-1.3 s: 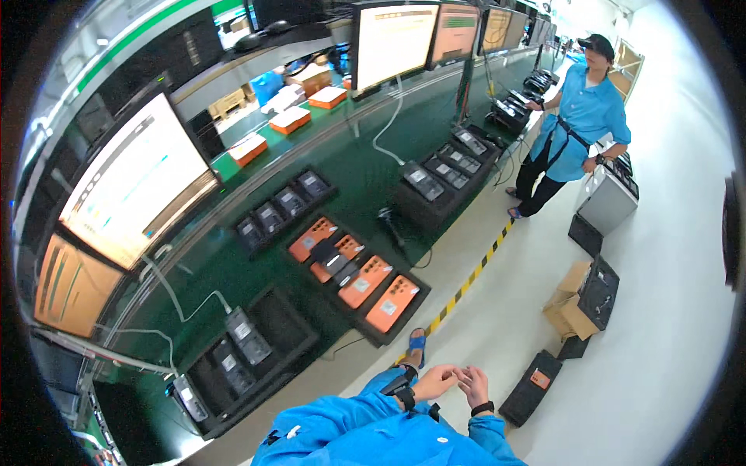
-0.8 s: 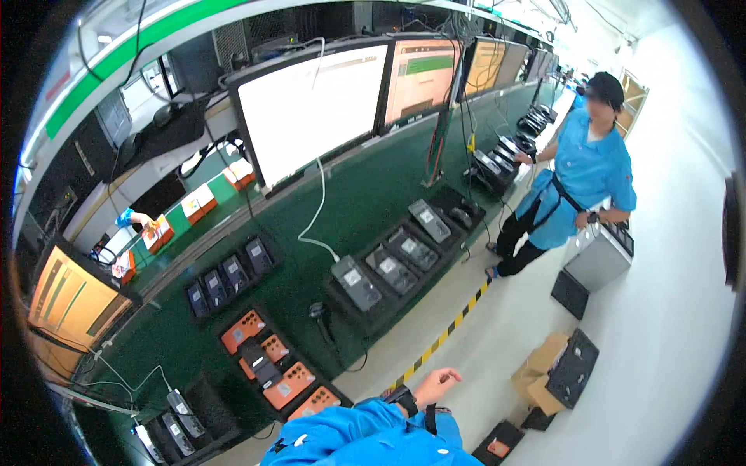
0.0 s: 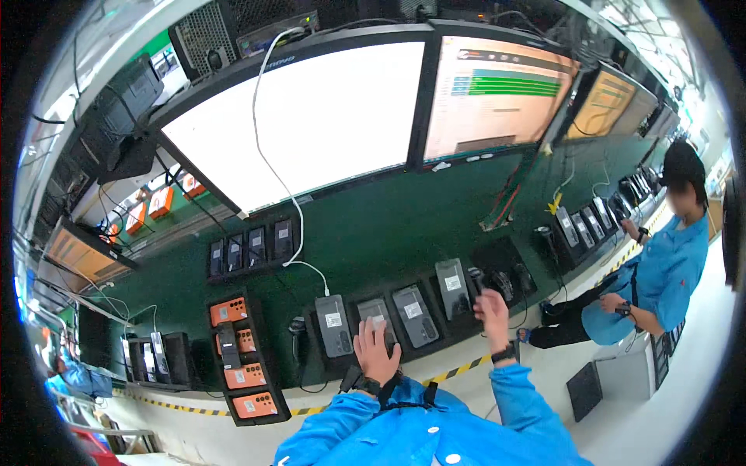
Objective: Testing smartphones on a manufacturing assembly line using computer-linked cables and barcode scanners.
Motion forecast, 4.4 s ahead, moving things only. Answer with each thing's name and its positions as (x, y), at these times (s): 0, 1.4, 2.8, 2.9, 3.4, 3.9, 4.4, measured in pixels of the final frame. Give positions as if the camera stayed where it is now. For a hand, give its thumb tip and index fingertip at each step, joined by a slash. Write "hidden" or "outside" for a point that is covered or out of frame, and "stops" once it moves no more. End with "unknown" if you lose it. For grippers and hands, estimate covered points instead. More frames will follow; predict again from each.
gray smartphone with white label: (415, 316) (415, 316) (415, 316) (415, 316) (425, 318) (433, 324) (410, 301)
left hand: (396, 345)/(386, 326) (390, 348)/(380, 332) (428, 324)/(413, 322) (420, 322)/(401, 321) (422, 319)/(412, 305) (429, 328)/(422, 313) (341, 324)/(317, 313)
right hand: (484, 302)/(485, 294) (472, 294)/(480, 288) (467, 296)/(476, 294) (472, 284)/(479, 285) (433, 290)/(431, 288) (433, 308)/(433, 304) (413, 270)/(421, 259)

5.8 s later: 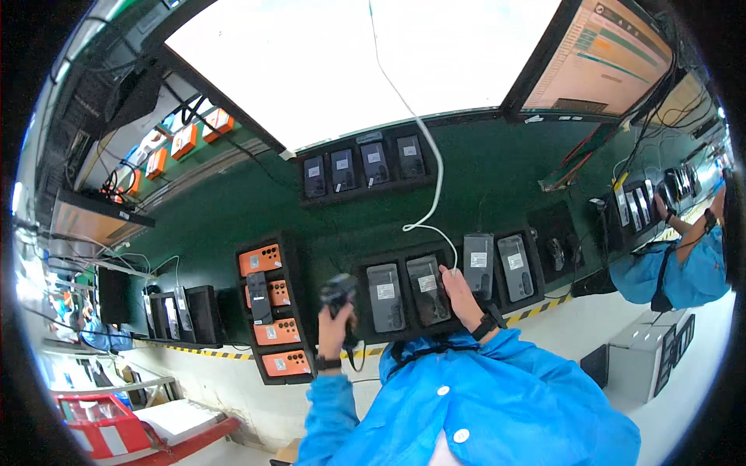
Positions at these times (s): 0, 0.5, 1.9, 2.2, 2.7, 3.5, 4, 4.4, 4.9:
gray smartphone with white label: (428, 289) (426, 290) (436, 304) (441, 301) (429, 276) stops
black barcode scanner: (342, 301) (406, 309) (331, 293) stops
white USB cable: (436, 200) (436, 200) (414, 212) (447, 215) (416, 191) stops
left hand: (353, 307)/(351, 309) (417, 320)/(410, 326) (439, 303)/(433, 292) (435, 306)/(423, 291) (396, 416)/(395, 414) (308, 426)/(308, 422) (281, 432)/(283, 430) (170, 344)/(168, 340) (183, 331)/(176, 319)
right hand: (443, 275)/(440, 271) (446, 272)/(436, 273) (444, 288)/(440, 284) (448, 274)/(445, 272) (415, 299)/(413, 289) (272, 423)/(273, 418) (182, 383)/(181, 373) (183, 338)/(184, 332) (189, 316)/(191, 313)

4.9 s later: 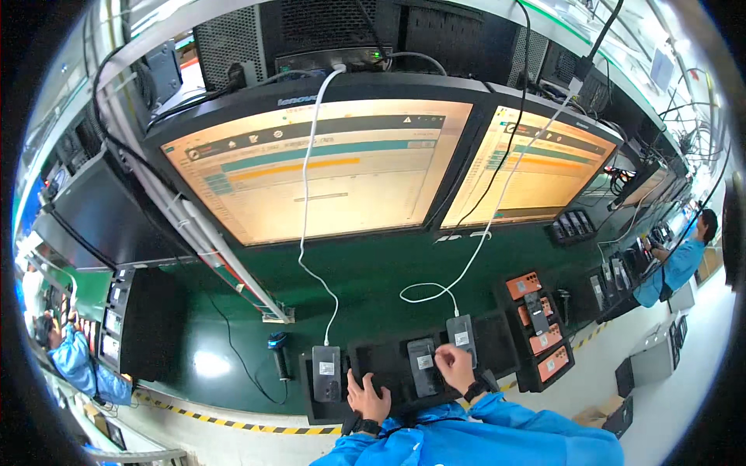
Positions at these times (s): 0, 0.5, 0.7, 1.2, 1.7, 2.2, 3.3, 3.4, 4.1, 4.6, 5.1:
black foam tray: (434, 361) (434, 361) (434, 361) (433, 366) (443, 358) (410, 296) (373, 313) stops
gray smartphone with white label: (425, 367) (425, 367) (425, 367) (425, 367) (426, 359) (389, 296) (357, 315) stops
gray smartphone with white label: (462, 340) (460, 340) (459, 341) (462, 343) (465, 347) (421, 291) (389, 311) stops
white USB cable: (422, 291) (422, 291) (422, 291) (429, 283) (507, 306) (460, 253) (435, 326) stops
black barcode scanner: hidden hidden hidden hidden hidden (473, 343) (461, 375) (461, 375) (456, 380) stops
left hand: (383, 390)/(371, 375) (375, 392)/(362, 379) (373, 391)/(360, 378) (380, 389)/(366, 376) (385, 384)/(369, 371) (383, 377)/(374, 366) (413, 385)/(413, 380) (411, 385)/(412, 380) (396, 387)/(391, 384) stops
right hand: (438, 356)/(440, 353) (446, 323)/(455, 316) (446, 323)/(454, 317) (453, 320)/(452, 319) (513, 352)/(522, 347) (472, 298)/(480, 297) (466, 363)/(467, 368) (466, 363)/(466, 368) (463, 368)/(461, 373) (464, 369)/(465, 374) (466, 371)/(466, 375)

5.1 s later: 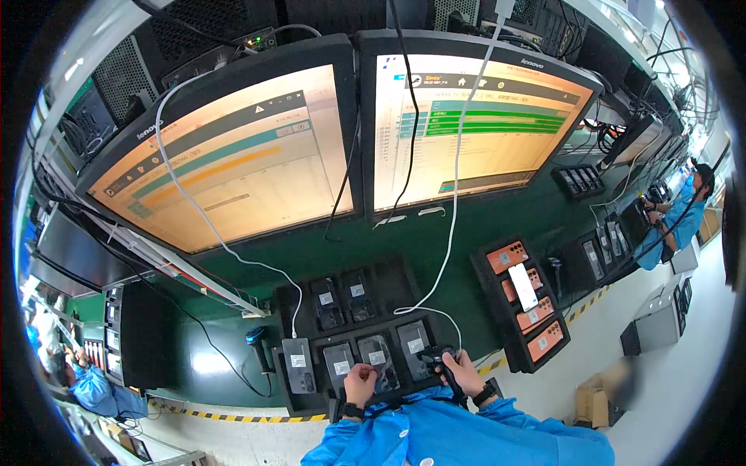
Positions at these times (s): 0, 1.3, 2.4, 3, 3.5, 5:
white USB cable: (410, 309) (410, 309) (383, 294) (370, 329) (358, 277) (358, 277)
black barcode scanner: (442, 365) (455, 346) (454, 322) stops
gray smartphone with white label: (416, 351) (416, 351) (433, 361) (434, 367) (406, 335) (406, 335)
left hand: (373, 372)/(369, 369) (401, 363)/(395, 352) (427, 355)/(423, 349) (428, 360)/(425, 353) (395, 325)/(388, 312) (380, 365)/(366, 353)
right hand: (445, 355)/(447, 359) (458, 335)/(457, 340) (431, 339)/(427, 339) (433, 350)/(431, 347) (503, 359)/(497, 366) (511, 306)/(527, 282)

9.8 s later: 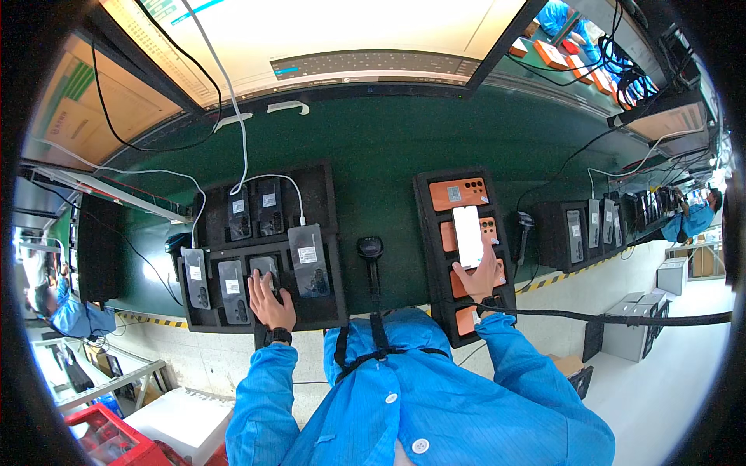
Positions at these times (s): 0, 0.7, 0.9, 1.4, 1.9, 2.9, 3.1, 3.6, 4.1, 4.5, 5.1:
dark smartphone with screen film: (469, 236) (468, 237) (468, 236) (468, 236) (468, 237) (470, 236) (478, 231) (487, 229) (473, 258) (468, 245) (462, 236)
right hand: (456, 265)/(485, 239) (457, 265)/(485, 241) (457, 265)/(486, 241) (457, 265)/(485, 241) (457, 265)/(486, 241) (460, 261)/(486, 232) (477, 249)/(481, 236) (501, 240)/(498, 252) (471, 237)/(469, 246) (480, 221)/(469, 229) (476, 232)/(484, 225)

